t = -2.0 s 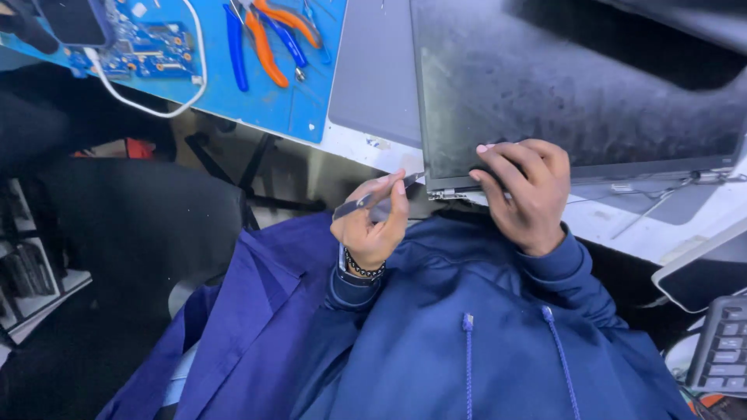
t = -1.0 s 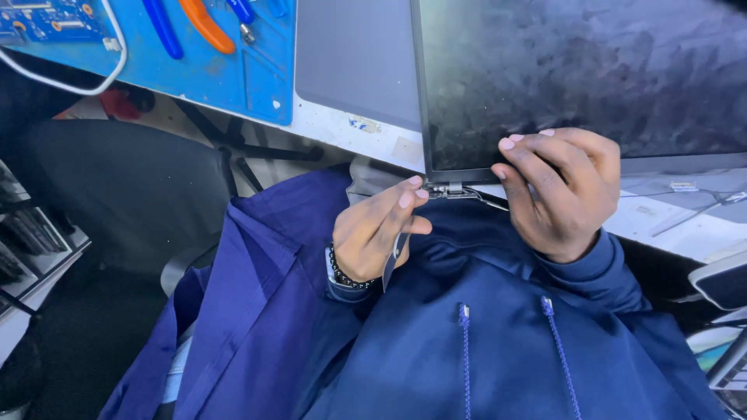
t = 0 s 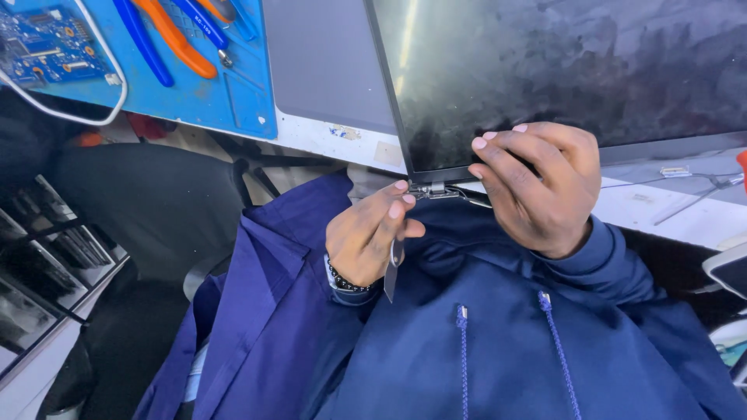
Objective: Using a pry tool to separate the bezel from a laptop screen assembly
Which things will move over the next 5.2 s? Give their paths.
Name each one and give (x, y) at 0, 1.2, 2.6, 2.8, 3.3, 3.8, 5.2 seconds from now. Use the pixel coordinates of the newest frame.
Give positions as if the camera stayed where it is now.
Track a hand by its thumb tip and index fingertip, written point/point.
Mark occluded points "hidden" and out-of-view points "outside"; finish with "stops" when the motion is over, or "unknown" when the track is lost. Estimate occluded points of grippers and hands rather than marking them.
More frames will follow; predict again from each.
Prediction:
flat metal pry tool: (396, 251) (404, 249) (397, 251) (403, 251) (400, 249) (397, 240) (377, 240)
left hand: (421, 216)/(397, 208) (424, 211)/(412, 205) (414, 210)/(411, 224) (422, 216)/(412, 223) (407, 205)/(421, 210) (417, 197)/(421, 204) (411, 204)/(397, 200)

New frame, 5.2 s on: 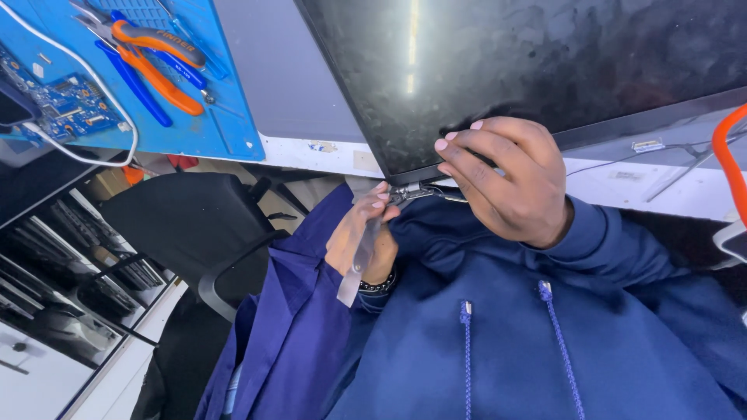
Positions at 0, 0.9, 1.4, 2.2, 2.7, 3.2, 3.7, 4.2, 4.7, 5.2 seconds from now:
flat metal pry tool: (365, 247) (383, 251) (356, 242) (366, 243) (365, 245) (366, 245) (385, 239) (362, 233) (357, 236) (445, 247)
left hand: (396, 209)/(381, 207) (403, 204)/(390, 203) (368, 196)/(383, 200) (383, 187)/(386, 199) (396, 199)/(389, 199) (386, 190)/(386, 196) (396, 186)/(398, 187) (389, 209)/(383, 189) (396, 212)/(380, 195) (439, 269)/(439, 260)
right hand: (442, 157)/(440, 142) (439, 159)/(440, 144) (442, 157)/(442, 144) (442, 157)/(441, 146) (441, 153)/(441, 146) (440, 155)/(441, 146) (441, 158)/(441, 148) (439, 157)/(437, 145) (439, 157)/(438, 145) (425, 266)/(403, 245)

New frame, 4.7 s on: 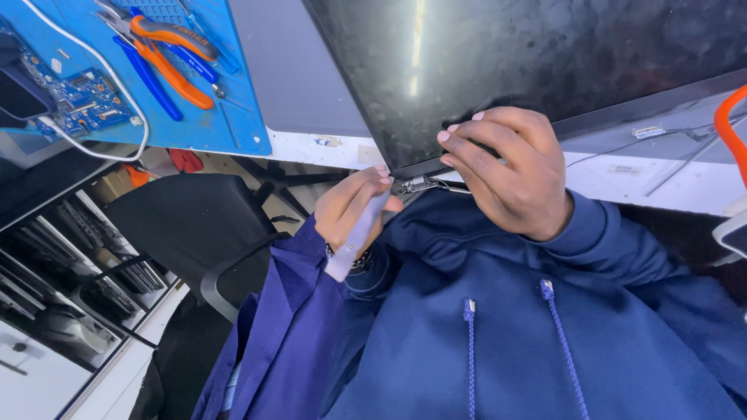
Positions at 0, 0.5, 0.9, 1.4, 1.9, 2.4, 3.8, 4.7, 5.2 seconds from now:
flat metal pry tool: (363, 226) (450, 233) (466, 241) (428, 204) (460, 209) (457, 218) (416, 223) (403, 231) (397, 227)
left hand: (401, 202)/(386, 187) (443, 257)/(444, 248) (385, 266)/(394, 256) (400, 188)/(405, 181) (426, 191)/(429, 184) (424, 191)/(428, 183) (400, 191)/(405, 190) (380, 199)/(378, 194) (378, 217)/(389, 208)
right hand: (444, 149)/(444, 136) (430, 252)/(408, 231) (443, 254)/(424, 216) (393, 192)/(409, 182) (425, 199)/(445, 190) (423, 204)/(440, 194) (387, 208)/(391, 200) (375, 202)/(373, 197) (386, 204)/(386, 180)

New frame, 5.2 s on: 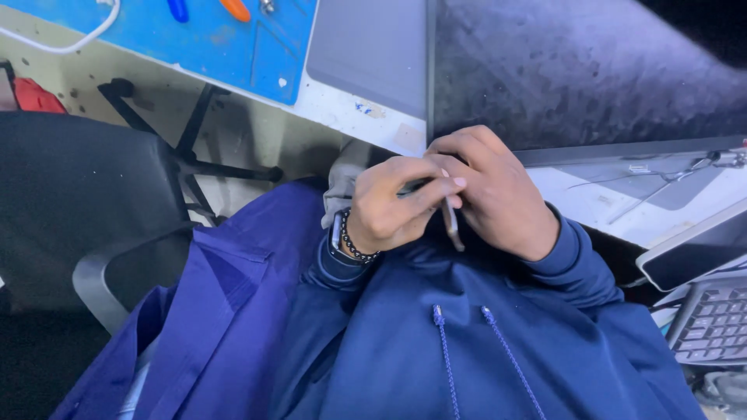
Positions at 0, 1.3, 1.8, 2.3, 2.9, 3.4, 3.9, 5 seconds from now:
flat metal pry tool: (447, 208) (398, 188) (408, 195) (399, 170) (380, 193) (385, 194) (389, 186) (398, 182)
left hand: (445, 189)/(460, 181) (430, 158)/(423, 167) (438, 166)/(434, 171) (437, 162)/(435, 177) (434, 164)/(425, 180) (431, 157)/(422, 174) (429, 150)/(426, 167) (434, 146)/(433, 159)
right hand: (428, 185)/(429, 161) (480, 172)/(476, 166) (478, 172)/(473, 165) (488, 173)/(478, 166) (475, 173)/(471, 166) (471, 172)/(466, 165) (470, 171)/(464, 162) (469, 178)/(464, 171)

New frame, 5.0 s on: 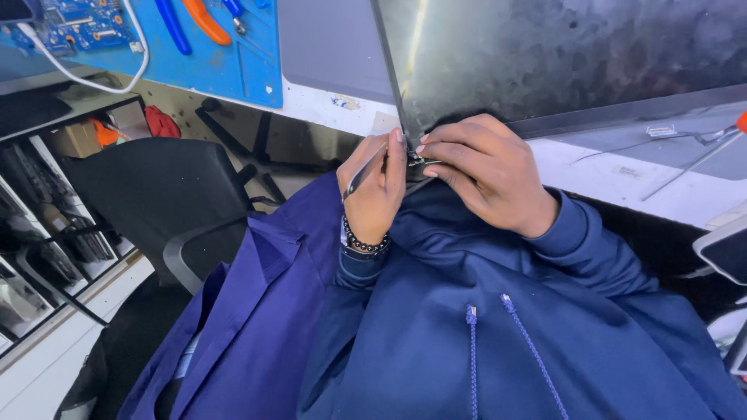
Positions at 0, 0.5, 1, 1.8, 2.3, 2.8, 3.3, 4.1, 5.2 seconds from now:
flat metal pry tool: (366, 170) (371, 156) (338, 163) (358, 166) (358, 161) (372, 157) (367, 165) (396, 153) (384, 138)
left hand: (397, 132)/(405, 144) (397, 129)/(404, 139) (381, 128)/(389, 139) (396, 138)/(393, 150) (395, 133)/(394, 147) (394, 129)/(393, 150) (393, 133)/(393, 151) (395, 126)/(392, 143) (392, 113)/(387, 139)

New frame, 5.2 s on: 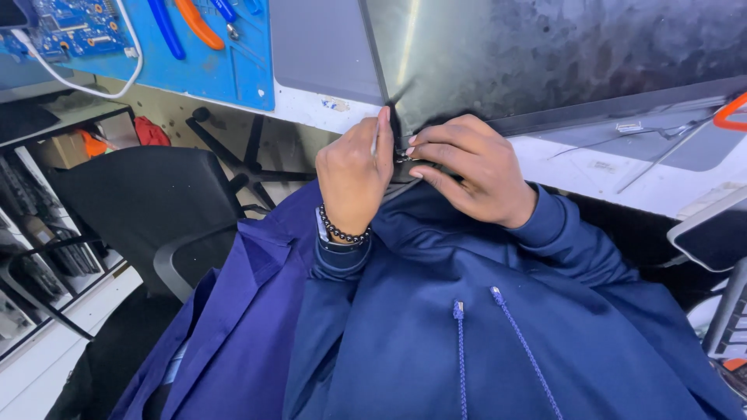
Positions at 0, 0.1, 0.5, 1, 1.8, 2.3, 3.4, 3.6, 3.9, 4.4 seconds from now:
flat metal pry tool: (376, 138) (374, 145) (354, 152) (333, 167) (352, 157) (386, 160) (357, 165) (368, 162) stops
left hand: (383, 114)/(379, 139) (386, 115)/(381, 141) (380, 123)/(379, 154) (383, 133)/(384, 155) (385, 136)/(385, 153) (385, 133)/(382, 157) (393, 130)/(397, 145) stops
right hand: (412, 165)/(409, 156) (412, 166)/(409, 157) (414, 165)/(412, 156) (410, 166)/(407, 158) (410, 166)/(409, 158) (413, 164)/(408, 155) (427, 162)/(423, 153) stops

